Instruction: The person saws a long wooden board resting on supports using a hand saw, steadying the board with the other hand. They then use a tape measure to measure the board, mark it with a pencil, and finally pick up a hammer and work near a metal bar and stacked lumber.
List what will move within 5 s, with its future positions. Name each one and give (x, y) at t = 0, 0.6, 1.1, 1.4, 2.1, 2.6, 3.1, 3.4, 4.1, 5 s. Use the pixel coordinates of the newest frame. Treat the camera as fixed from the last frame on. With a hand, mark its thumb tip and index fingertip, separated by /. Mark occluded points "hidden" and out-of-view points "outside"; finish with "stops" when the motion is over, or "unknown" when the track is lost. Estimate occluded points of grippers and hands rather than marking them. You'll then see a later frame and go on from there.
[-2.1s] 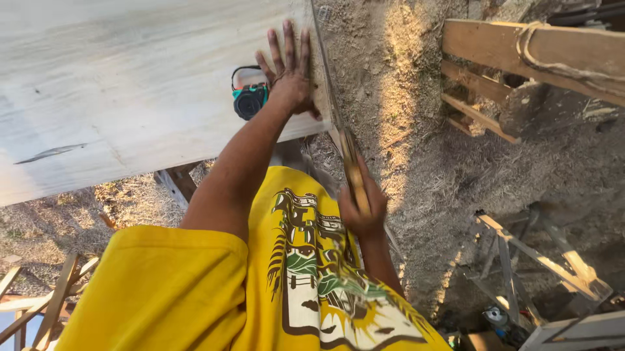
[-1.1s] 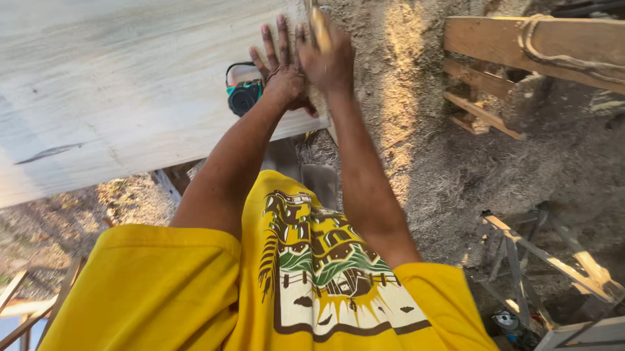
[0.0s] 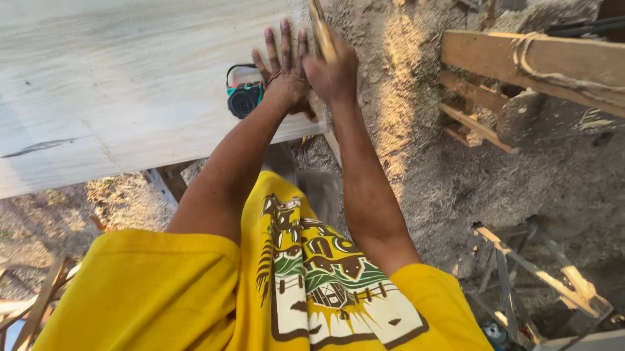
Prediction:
hand saw with wooden handle: (318, 20) (319, 21) (330, 95) (330, 89) (334, 134) (326, 65) (322, 34) (343, 152) (338, 140) (327, 58)
right hand: (317, 69)/(325, 37) (316, 60)/(320, 41) (333, 139)/(343, 105) (332, 135)/(339, 104) (337, 174)/(347, 141) (324, 105)/(337, 76) (320, 72)/(330, 38) (348, 199)/(357, 167) (341, 183)/(351, 151) (323, 98)/(336, 67)

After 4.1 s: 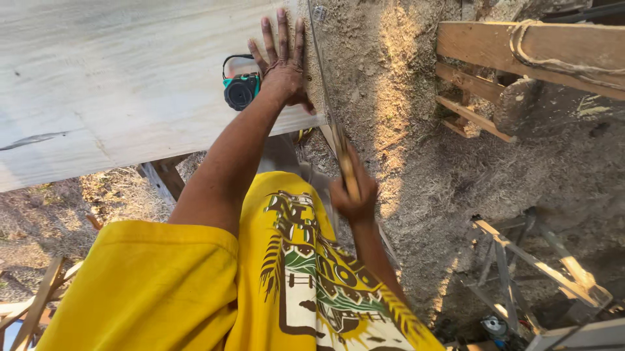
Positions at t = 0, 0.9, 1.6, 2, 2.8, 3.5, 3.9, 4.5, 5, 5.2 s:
hand saw with wooden handle: (335, 127) (323, 45) (331, 97) (320, 32) (329, 89) (339, 148) (317, 38) (318, 42) (326, 69) (326, 74)
right hand: (338, 170)/(348, 137) (319, 85)/(332, 54) (332, 141)/(341, 110) (318, 79)/(328, 47) (331, 132)/(339, 100) (342, 187)/(351, 156) (317, 79)/(330, 49) (319, 86)/(330, 52) (327, 110)/(335, 80) (327, 117)/(338, 84)

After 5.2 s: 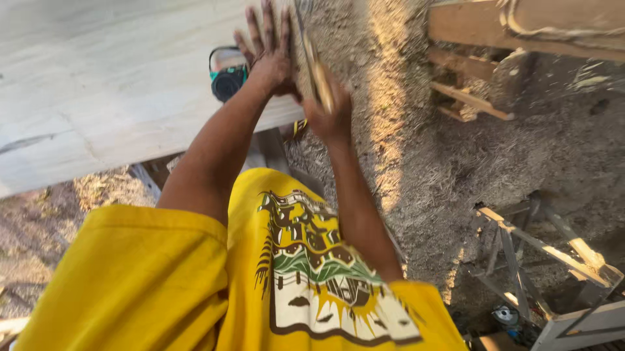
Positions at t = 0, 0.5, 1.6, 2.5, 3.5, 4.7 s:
hand saw with wooden handle: (311, 57) (301, 26) (314, 74) (323, 111) (308, 49) (313, 66)
left hand: (303, 100)/(280, 8) (302, 102)/(278, 10) (304, 101)/(280, 12) (305, 106)/(280, 15) (299, 87)/(283, 11) (303, 104)/(282, 14)
right hand: (315, 101)/(324, 66) (303, 68)/(314, 37) (318, 113)/(327, 80) (326, 153)/(333, 121) (311, 96)/(317, 64) (314, 108)/(323, 76)

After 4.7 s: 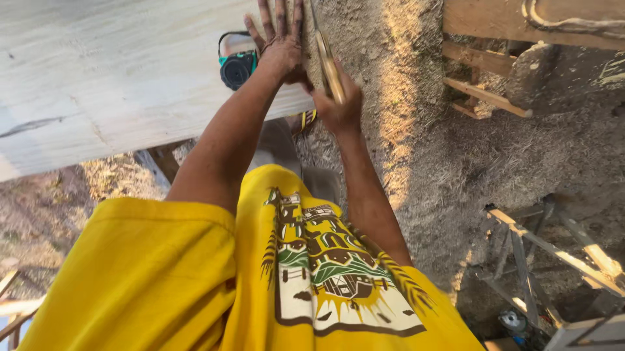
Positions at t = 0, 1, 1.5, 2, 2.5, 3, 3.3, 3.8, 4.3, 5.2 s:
hand saw with wooden handle: (324, 51) (344, 153) (323, 44) (325, 57) (339, 122) (344, 170) (324, 59) (331, 79) (338, 135) (331, 92)
left hand: (312, 93)/outside (312, 95)/(294, 4) (309, 87)/(295, 6) (315, 114)/(299, 28) (315, 114)/(299, 29) (316, 117)/(301, 31) (312, 113)/(299, 29) (313, 115)/(301, 35) stops
right hand: (323, 95)/(334, 62) (350, 198)/(359, 166) (313, 81)/(334, 52) (319, 85)/(335, 60) (343, 153)/(349, 129) (346, 206)/(357, 181) (326, 98)/(336, 67) (326, 112)/(340, 85) (341, 165)/(348, 138) (331, 129)/(341, 100)

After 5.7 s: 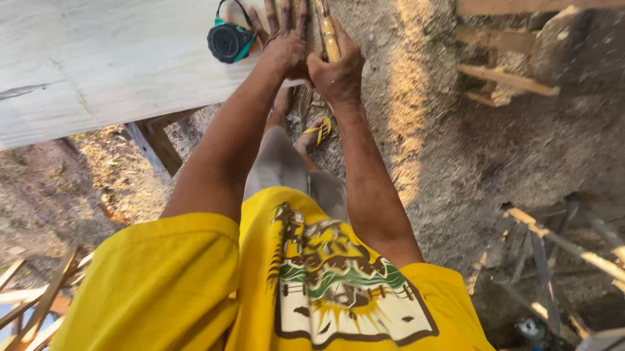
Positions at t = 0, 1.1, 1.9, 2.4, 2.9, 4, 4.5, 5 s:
hand saw with wooden handle: (325, 21) (334, 50) (333, 54) (330, 27) (335, 61) (348, 130) (352, 165) (345, 118)
right hand: (326, 61)/(336, 26) (333, 97)/(346, 64) (334, 102)/(344, 69) (331, 74)/(341, 41) (337, 105)/(346, 74) (348, 169)/(358, 138) (357, 207)/(367, 175) (346, 168)/(357, 136)

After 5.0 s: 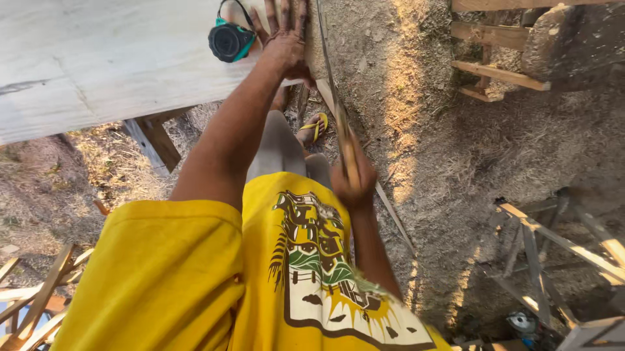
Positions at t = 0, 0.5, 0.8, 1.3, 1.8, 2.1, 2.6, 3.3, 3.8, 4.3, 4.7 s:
hand saw with wooden handle: (340, 112) (328, 52) (343, 137) (343, 151) (336, 100) (333, 82) (343, 150) (336, 119) (347, 158) (340, 127) (325, 48)
right hand: (341, 161)/(352, 129) (327, 98)/(338, 67) (345, 175)/(358, 145) (347, 193)/(358, 161) (337, 146)/(348, 116) (334, 124)/(345, 92) (344, 189)/(355, 160) (338, 162)/(349, 132) (347, 201)/(359, 171) (340, 170)/(352, 141) (323, 79)/(336, 49)

